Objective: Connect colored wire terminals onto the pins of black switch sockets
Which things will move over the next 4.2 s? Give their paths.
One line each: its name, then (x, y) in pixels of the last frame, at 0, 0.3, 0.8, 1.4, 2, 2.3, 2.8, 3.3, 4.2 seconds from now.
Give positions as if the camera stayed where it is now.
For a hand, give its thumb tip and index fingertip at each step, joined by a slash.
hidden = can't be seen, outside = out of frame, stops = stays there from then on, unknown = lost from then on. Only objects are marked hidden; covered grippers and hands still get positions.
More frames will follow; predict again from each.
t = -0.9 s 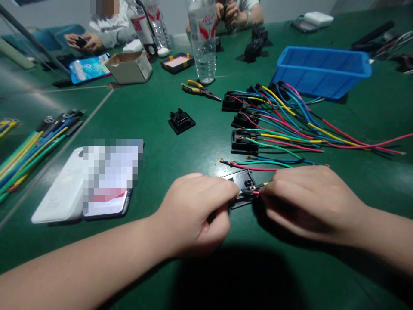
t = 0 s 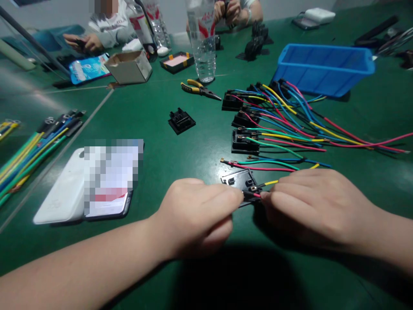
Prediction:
black switch socket with yellow wire: (239, 186) (239, 187) (242, 189) (238, 198) (236, 207) stops
red wire with terminal: (257, 195) (256, 195) (259, 194) (280, 241) stops
blue wire with terminal: (288, 161) (288, 161) (288, 161) (288, 161) (288, 161) (261, 167) (267, 168) (271, 173) (260, 204)
left hand: (225, 208)/(236, 206) (226, 209)/(239, 203) (240, 202)/(238, 182) (231, 201)/(238, 192) (230, 203)/(230, 206) (231, 202)/(233, 204) (231, 202)/(232, 202) (225, 206)/(230, 197) (219, 212)/(231, 198)
right hand: (273, 202)/(281, 216) (270, 198)/(274, 209) (271, 188)/(269, 192) (288, 157)/(285, 162) (262, 171)/(255, 162) (263, 171)/(260, 168) (265, 172)/(263, 170) (265, 177)/(260, 174) (267, 206)/(264, 212)

